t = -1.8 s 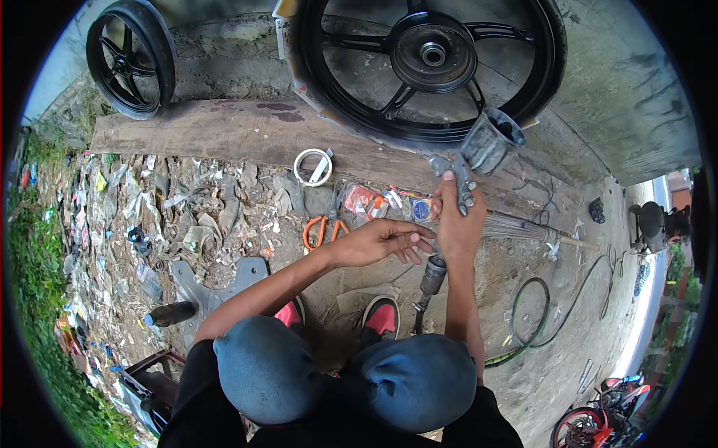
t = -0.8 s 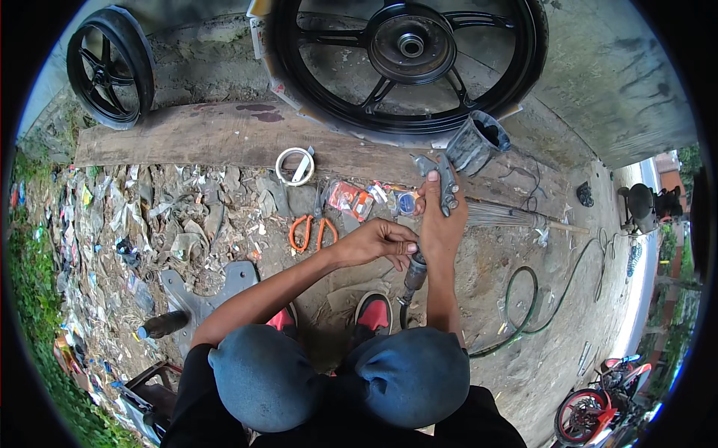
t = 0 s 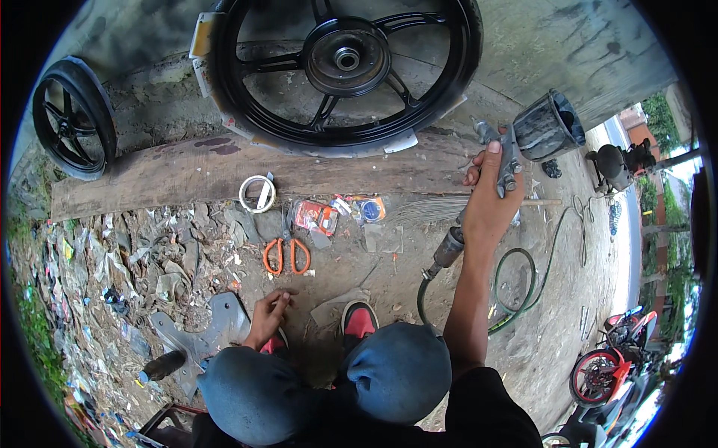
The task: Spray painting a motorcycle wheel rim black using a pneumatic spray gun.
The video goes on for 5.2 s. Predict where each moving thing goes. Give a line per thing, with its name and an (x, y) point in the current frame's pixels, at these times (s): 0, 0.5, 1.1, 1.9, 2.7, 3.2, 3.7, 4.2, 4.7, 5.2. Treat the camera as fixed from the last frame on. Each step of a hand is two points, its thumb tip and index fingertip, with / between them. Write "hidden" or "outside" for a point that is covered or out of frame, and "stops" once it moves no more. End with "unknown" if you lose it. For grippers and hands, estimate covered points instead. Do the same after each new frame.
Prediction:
gray metal spray gun with paint cup: (507, 149) (464, 167) (479, 140) (546, 117) (521, 17) outside (296, 71) (312, 126) (349, 150) (313, 91)
left hand: (288, 297)/(297, 296) (290, 314)/(291, 312) (286, 314)/(286, 314) (290, 314)/(288, 312) (292, 313)/(290, 311) stops
right hand: (490, 145)/(490, 135) (451, 163)/(454, 152) (469, 134)/(461, 125) (539, 112)/(528, 95) (504, 7)/outside outside (272, 82)/(276, 65) (291, 137)/(299, 122) (331, 155)/(341, 145) (291, 100)/(292, 86)

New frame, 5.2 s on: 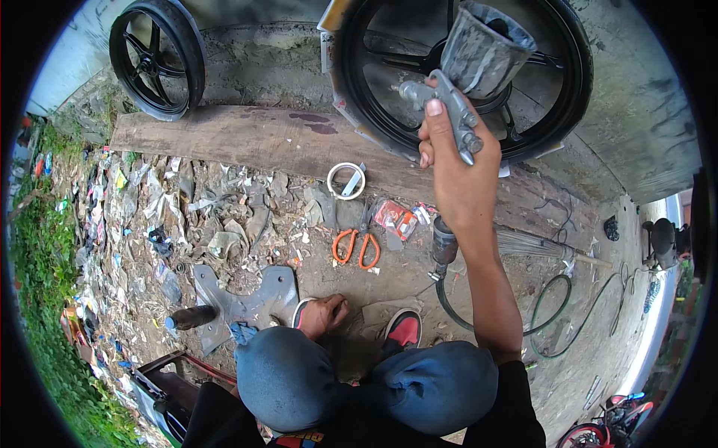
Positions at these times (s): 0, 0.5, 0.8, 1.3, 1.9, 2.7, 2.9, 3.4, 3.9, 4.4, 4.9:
gray metal spray gun with paint cup: (451, 103) (483, 121) (454, 111) (462, 118) (459, 166) (495, 188) (478, 188) (482, 211) (559, 216) (594, 193) (576, 174)
large black motorcycle wheel with masked tire: (462, 67) (462, 67) (462, 67) (462, 67) (462, 67) (462, 67) (462, 67) (462, 67) (462, 67) (451, 73) (449, 74)
left hand: (345, 305)/(341, 304) (346, 306)/(344, 303) (346, 306)/(344, 302) (344, 305)/(342, 302) (344, 305)/(342, 302) (344, 304)/(342, 303) (344, 304)/(342, 302) (340, 305)/(337, 302) (354, 53)/(358, 64) outside outside
right hand: (432, 104)/(428, 89) (470, 125)/(469, 106) (437, 116)/(435, 95) (451, 122)/(450, 104) (446, 167)/(444, 156) (478, 191)/(479, 175) (468, 189)/(469, 177) (471, 210)/(474, 195) (550, 211)/(550, 190) (588, 188)/(577, 167) (563, 172)/(552, 143)

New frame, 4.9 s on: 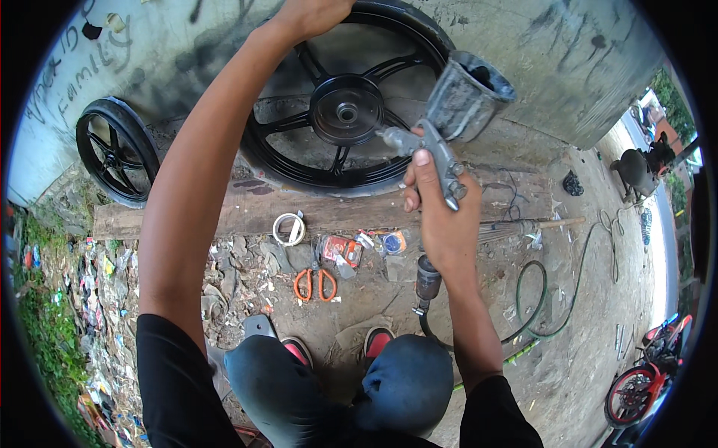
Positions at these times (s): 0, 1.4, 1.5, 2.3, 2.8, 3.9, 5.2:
gray metal spray gun with paint cup: (436, 151) (405, 140) (408, 142) (424, 189) (455, 212) (499, 187) (390, 217)
large black motorcycle wheel with masked tire: (347, 111) (265, 148) (265, 148) (276, 140) (289, 135) (309, 130) (308, 132)
left hand: outside (130, 113)/(144, 88) (130, 112)/(145, 88) (149, 84)/(162, 64) (186, 51)/(202, 41) (243, 23)/(247, 20) (243, 19)/(241, 35)
right hand: (414, 156)/(408, 136) (388, 147)/(376, 136) (392, 151)/(380, 139) (407, 197)/(408, 176) (439, 216)/(443, 200) (478, 188)/(483, 164) (378, 222)/(385, 210)

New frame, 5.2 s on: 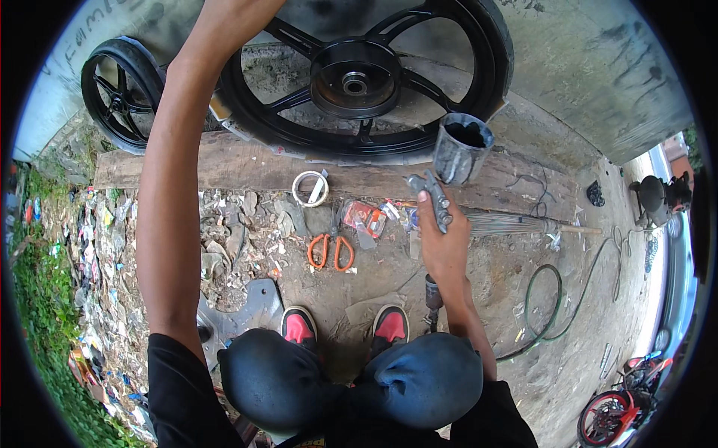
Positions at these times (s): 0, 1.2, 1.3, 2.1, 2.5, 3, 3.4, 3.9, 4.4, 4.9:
gray metal spray gun with paint cup: (435, 193) (406, 185) (431, 188) (579, 151) (540, 61) (556, 69) (571, 150) (509, 196) (454, 240) (449, 254)
large black motorcycle wheel with masked tire: (355, 82) (350, 82) (353, 79) (348, 77) (349, 74) (349, 78) (351, 76) (353, 77) (330, 79) (269, 88)
left hand: outside outside outside outside outside outside outside outside outside outside/(157, 18)
right hand: (423, 196)/(429, 184) (393, 188)/(397, 177) (416, 192)/(419, 182) (563, 152)/(558, 125) (516, 65)/(500, 27) (543, 70)/(518, 37) (558, 150)/(550, 126) (497, 196)/(501, 179) (445, 247)/(448, 225) (442, 260)/(441, 241)

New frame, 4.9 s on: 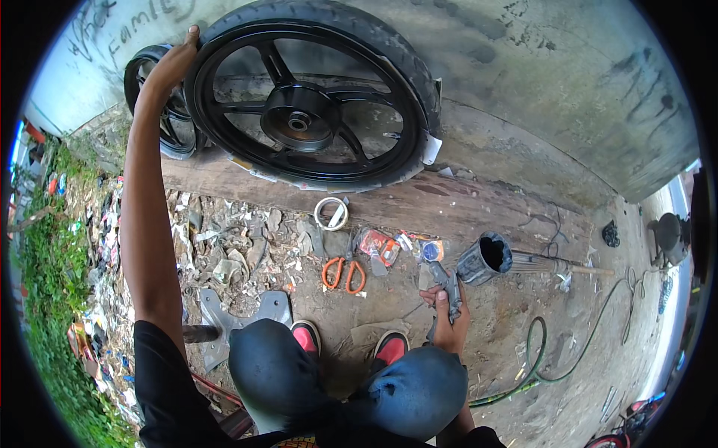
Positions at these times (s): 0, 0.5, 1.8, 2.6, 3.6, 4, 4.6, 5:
gray metal spray gun with paint cup: (451, 286) (447, 285) (505, 316) (527, 311) (491, 299) (482, 302) (472, 300) (476, 303)
large black motorcycle wheel with masked tire: (300, 116) (280, 124) (399, 179) (435, 210) (390, 171) (400, 148) (421, 140) (428, 124)
left hand: (202, 21)/(200, 36) (169, 46)/(168, 62) (465, 191)/(416, 93) (504, 362)/(520, 284) (376, 282)/(438, 196) (402, 73)/(423, 22) (445, 19)/(462, 5) (505, 15)/(501, 13)
right hand: (443, 291)/(446, 274) (438, 290)/(440, 272) (487, 327)/(506, 303) (509, 315)/(528, 296) (476, 308)/(493, 286) (470, 312)/(486, 291) (453, 308)/(472, 282) (462, 314)/(479, 292)

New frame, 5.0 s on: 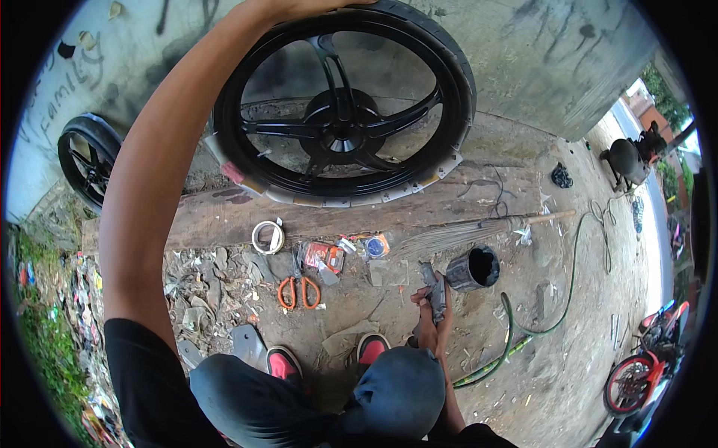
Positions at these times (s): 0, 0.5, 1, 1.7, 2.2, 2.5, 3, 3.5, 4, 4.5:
gray metal spray gun with paint cup: (438, 288) (457, 279) (463, 266) (430, 259) (415, 261) (410, 252) (371, 222) (366, 217) (332, 183) (314, 150)
left hand: outside outside outside (401, 326)/(411, 318) (394, 327)/(404, 322) (390, 321)/(401, 317) (355, 291)/(366, 284) (310, 345)/(316, 363) (302, 344)/(311, 362) (299, 341)/(310, 359)
right hand: (426, 302)/(438, 276) (444, 289)/(451, 263) (452, 274)/(455, 245) (421, 265)/(424, 239) (404, 264)/(404, 242) (400, 259)/(400, 236) (360, 230)/(365, 206) (354, 223)/(361, 203) (316, 188)/(320, 173) (297, 156)/(301, 141)

